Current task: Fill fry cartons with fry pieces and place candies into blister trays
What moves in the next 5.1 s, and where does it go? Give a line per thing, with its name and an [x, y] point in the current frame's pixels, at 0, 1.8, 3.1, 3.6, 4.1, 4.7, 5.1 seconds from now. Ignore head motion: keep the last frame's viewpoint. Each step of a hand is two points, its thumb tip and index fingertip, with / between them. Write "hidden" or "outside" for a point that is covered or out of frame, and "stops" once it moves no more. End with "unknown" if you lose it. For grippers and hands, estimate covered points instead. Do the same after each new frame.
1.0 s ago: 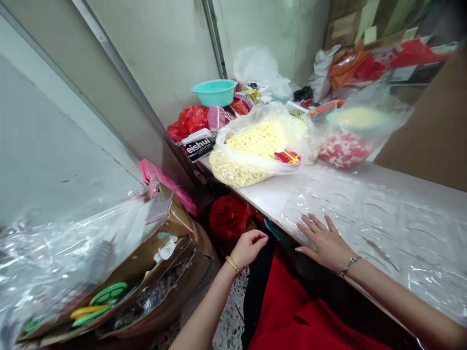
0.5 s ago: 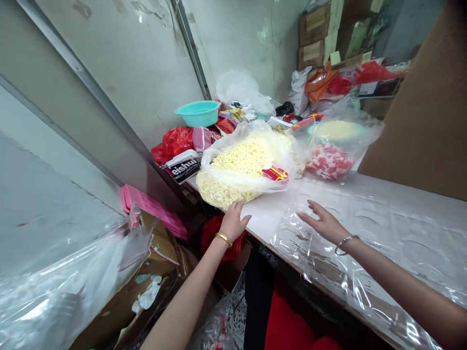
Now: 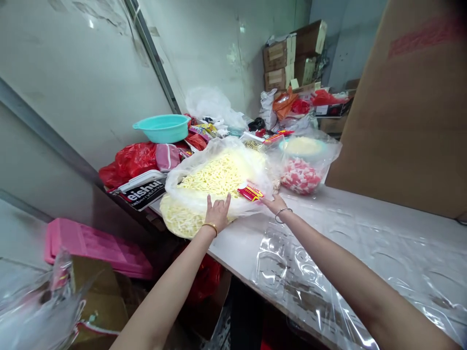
large plastic bag of yellow fry pieces: [215, 185] [248, 202] [248, 202] [248, 202] [248, 202] [248, 202] [231, 192]
tall stack of red fry cartons: hidden hidden hidden hidden [189, 290] [171, 189] [220, 162]
left hand: [228, 216]/[230, 194] [166, 265]/[171, 263] unknown
right hand: [261, 196]/[267, 195] [209, 222]/[198, 219] unknown

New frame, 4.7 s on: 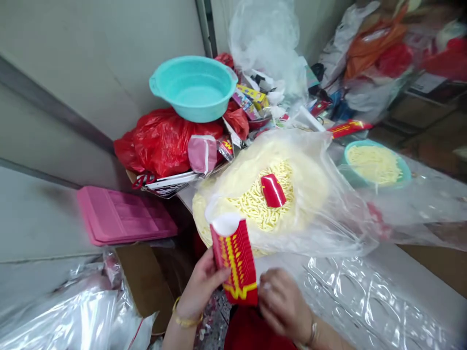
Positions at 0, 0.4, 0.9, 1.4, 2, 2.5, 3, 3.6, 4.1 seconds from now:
large plastic bag of yellow fry pieces: [274, 194] [270, 203] [304, 185] stops
tall stack of red fry cartons: [235, 261] [282, 191] [288, 205] [287, 197] [295, 212] stops
red fry carton with yellow logo: hidden hidden hidden hidden [279, 226] [278, 261] [281, 235] [274, 225] [280, 228]
left hand: [230, 270]/[227, 245] [286, 195]/[278, 187] [289, 214]/[287, 207] [281, 189]/[278, 193] [269, 215]/[265, 218] [254, 217]/[259, 216] [263, 208]/[255, 209] [276, 225]/[272, 225] [277, 216]/[270, 220]
right hand: [260, 300]/[253, 291] [287, 262]/[286, 260] [283, 199]/[302, 189] [282, 203]/[295, 187] [273, 232]/[286, 210] [270, 272]/[279, 242] [273, 243]/[287, 222] [271, 231]/[278, 214] [274, 235]/[287, 218]

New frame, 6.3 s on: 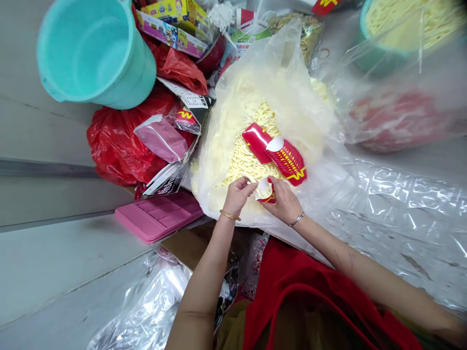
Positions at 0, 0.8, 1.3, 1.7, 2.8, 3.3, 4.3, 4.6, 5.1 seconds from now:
red fry carton with yellow logo: [266, 191] [281, 195] [277, 192] [286, 197] [312, 212] [381, 226] [352, 194] [351, 195] [349, 197]
left hand: [257, 185]/[252, 188] [265, 178]/[259, 178] [255, 176]/[254, 177] [282, 197]/[286, 192] [305, 211]/[306, 205] [381, 235]/[380, 232] [351, 194]/[349, 193] [377, 206]/[383, 197] [272, 147]/[270, 144]
right hand: [262, 201]/[268, 178] [277, 203]/[285, 182] [273, 201]/[281, 179] [280, 204]/[285, 185] [303, 220]/[316, 196] [369, 233]/[379, 215] [355, 202]/[381, 182] [370, 206]/[391, 189] [278, 166]/[297, 141]

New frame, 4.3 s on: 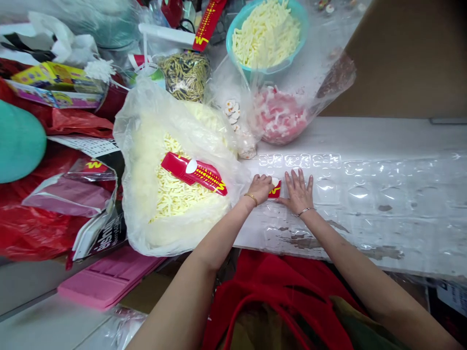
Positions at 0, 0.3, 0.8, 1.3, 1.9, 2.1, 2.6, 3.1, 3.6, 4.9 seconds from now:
red fry carton with yellow logo: hidden hidden hidden [162, 180] [205, 216] [201, 212] [188, 213] [198, 212] [194, 210] [194, 211]
left hand: [272, 190]/[273, 189] [280, 198]/[282, 189] [189, 173]/[187, 172] [153, 181]/[150, 184] [177, 202]/[182, 200] [165, 203]/[166, 205] [182, 212]/[182, 215] [197, 214]/[201, 217] [172, 196]/[174, 192] [185, 213]/[190, 206]
right hand: [278, 196]/[287, 173] [281, 197]/[289, 179] [192, 191]/[197, 166] [185, 194]/[186, 165] [206, 226]/[209, 200] [201, 221]/[204, 196] [192, 218]/[186, 198] [200, 219]/[192, 203] [197, 217]/[196, 196] [197, 219]/[194, 201]

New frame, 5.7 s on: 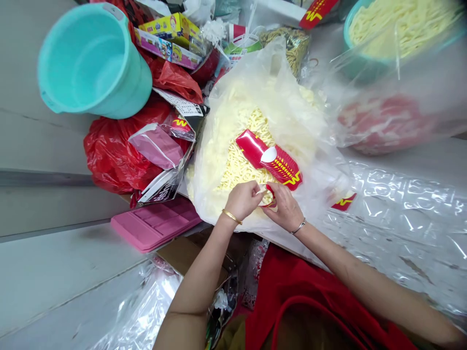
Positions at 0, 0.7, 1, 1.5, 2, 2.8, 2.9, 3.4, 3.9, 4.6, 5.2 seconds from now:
red fry carton with yellow logo: [268, 197] [386, 216] [411, 223] [378, 204] [396, 208] [378, 208] stops
red fry carton with yellow logo: hidden hidden hidden hidden hidden [261, 153] [242, 149] [279, 201] [264, 193] [269, 192] [269, 191]
left hand: [264, 196]/[260, 199] [400, 234]/[398, 236] [423, 234]/[422, 233] [383, 207]/[393, 209] [400, 216]/[414, 206] [249, 148]/[246, 149] [235, 148]/[232, 150] [256, 185]/[252, 178] [249, 176]/[246, 177] [268, 193]/[267, 187] [259, 187]/[261, 183]
right hand: [264, 205]/[266, 184] [389, 228]/[397, 211] [414, 230]/[432, 213] [390, 212]/[431, 195] [408, 220]/[439, 202] [271, 173]/[282, 150] [269, 172]/[284, 144] [275, 210]/[284, 186] [261, 202]/[267, 179] [267, 201]/[268, 179] [266, 200]/[271, 179]

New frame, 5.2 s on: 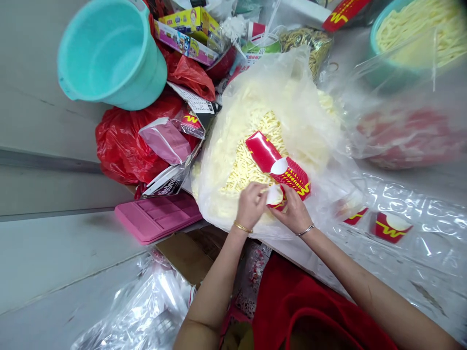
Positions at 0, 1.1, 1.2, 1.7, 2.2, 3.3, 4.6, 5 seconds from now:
red fry carton with yellow logo: [276, 197] [271, 192] [273, 196] [275, 196] [274, 194] [283, 199] [431, 251] [454, 257]
left hand: [266, 192]/[269, 188] [266, 191]/[267, 190] [269, 195]/[271, 198] [256, 182]/[259, 174] [250, 178]/[246, 180] [261, 182]/[256, 182] [446, 256]/[442, 249] [465, 277]/outside
right hand: [271, 206]/[279, 185] [268, 203]/[274, 181] [269, 203]/[273, 183] [271, 206]/[279, 184] [269, 204]/[278, 181] [278, 209]/[288, 188] [403, 251]/[443, 235] [459, 271]/outside

